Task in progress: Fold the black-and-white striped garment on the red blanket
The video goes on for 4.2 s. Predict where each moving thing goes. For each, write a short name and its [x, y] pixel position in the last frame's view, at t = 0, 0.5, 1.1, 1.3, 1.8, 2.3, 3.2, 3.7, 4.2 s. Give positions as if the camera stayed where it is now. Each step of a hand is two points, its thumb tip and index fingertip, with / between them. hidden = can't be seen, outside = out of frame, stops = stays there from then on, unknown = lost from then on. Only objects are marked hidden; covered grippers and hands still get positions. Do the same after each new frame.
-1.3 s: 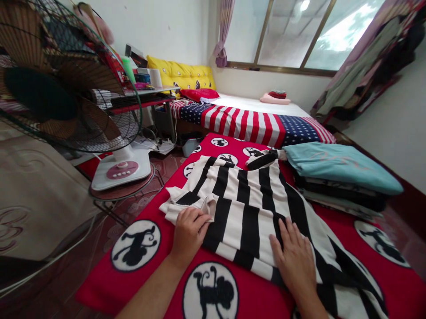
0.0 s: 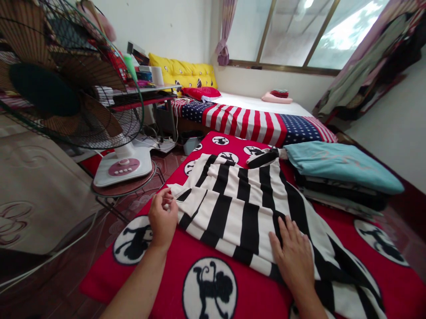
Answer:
black-and-white striped garment: [253, 217] [250, 215] [240, 206] [236, 205] [244, 204] [243, 207] [243, 207] [244, 206] [234, 233]
left hand: [174, 199]/[171, 189] [224, 210]/[220, 192] [245, 223]/[252, 207] [232, 223]/[233, 204] [250, 231]/[260, 214] [212, 219]/[213, 202] [211, 227]/[215, 206] [188, 218]/[209, 209] [172, 261]/[191, 256]
right hand: [273, 234]/[279, 219] [273, 235]/[279, 219] [243, 222]/[246, 203] [256, 230]/[264, 213] [261, 233]/[265, 212] [287, 245]/[297, 230] [301, 260]/[307, 240] [307, 260]/[303, 251] [319, 312]/outside

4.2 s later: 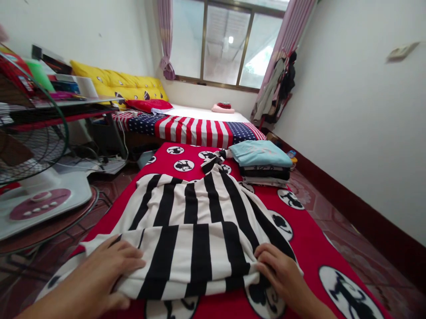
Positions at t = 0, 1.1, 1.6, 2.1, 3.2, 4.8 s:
black-and-white striped garment: [196, 230] [198, 227] [187, 219] [185, 219] [194, 235] [190, 236]
left hand: [127, 283]/[150, 268] [202, 225]/[207, 215] [202, 227]/[206, 217] [202, 227]/[205, 216] [189, 215]/[196, 213] [157, 185]/[166, 184]
right hand: [258, 260]/[259, 268] [248, 183]/[246, 182] [223, 155]/[224, 156] [218, 155]/[218, 156] [239, 221]/[235, 208] [226, 199]/[224, 198]

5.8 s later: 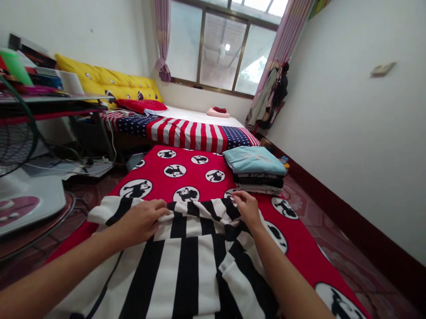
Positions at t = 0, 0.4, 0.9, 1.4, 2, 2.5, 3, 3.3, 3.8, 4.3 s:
right hand: [234, 198]/[229, 196] [243, 202]/[237, 197] [242, 208]/[244, 203] [248, 211]/[255, 226] [257, 209]/[254, 207] [238, 211]/[238, 213] [239, 211]/[238, 212] [238, 210]/[238, 212] [215, 203]/[217, 206] [221, 198]/[222, 201]

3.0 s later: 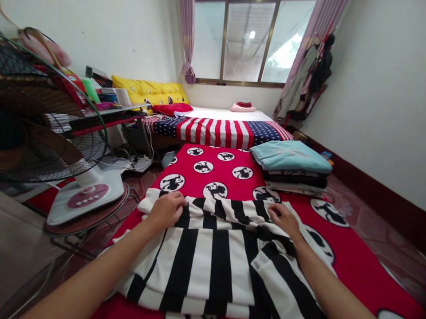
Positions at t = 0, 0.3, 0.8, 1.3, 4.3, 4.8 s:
black-and-white striped garment: [213, 253] [212, 252] [212, 250] [210, 250] [214, 254] [203, 248]
left hand: [181, 207]/[186, 208] [191, 219]/[195, 219] [196, 196]/[190, 202] [194, 198]/[194, 196] [188, 250]/[188, 231] unknown
right hand: [270, 210]/[269, 211] [269, 209]/[269, 211] [243, 200]/[245, 203] [249, 195]/[250, 198] [298, 265]/[280, 245] [278, 231]/[275, 230]

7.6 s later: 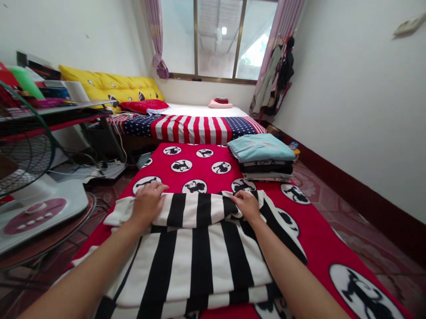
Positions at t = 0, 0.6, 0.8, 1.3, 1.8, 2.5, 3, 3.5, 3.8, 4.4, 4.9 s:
left hand: [168, 197]/[171, 192] [205, 203]/[213, 200] [206, 193]/[212, 192] [206, 192]/[212, 190] [206, 191]/[212, 188] [219, 231]/[224, 229] [206, 223]/[209, 203] [161, 235]/[165, 211] [156, 228]/[164, 221] [170, 216]/[177, 214] [210, 226]/[213, 208]
right hand: [231, 196]/[234, 200] [234, 222]/[232, 223] [231, 211]/[229, 205] [225, 206]/[228, 203] [228, 208]/[229, 209] [246, 208]/[248, 210] [223, 218]/[220, 205] [219, 234]/[217, 214] [221, 239]/[213, 226] [224, 227]/[218, 226] [237, 208]/[232, 208]

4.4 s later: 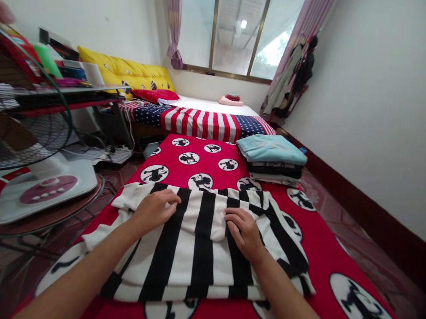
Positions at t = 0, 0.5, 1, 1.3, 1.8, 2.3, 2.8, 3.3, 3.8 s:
black-and-white striped garment: [200, 239] [198, 237] [191, 234] [193, 236] [196, 234] [198, 234] [196, 235] [197, 237] [201, 244]
left hand: [177, 205]/[183, 205] [214, 221]/[218, 204] stops
right hand: [229, 223]/[223, 222] [243, 207]/[238, 206] [265, 194]/[269, 194] [271, 198]/[275, 196] [297, 255]/[307, 264] [300, 252]/[291, 238] [303, 246]/[305, 243] [297, 272]/[296, 270] [255, 259]/[247, 242]

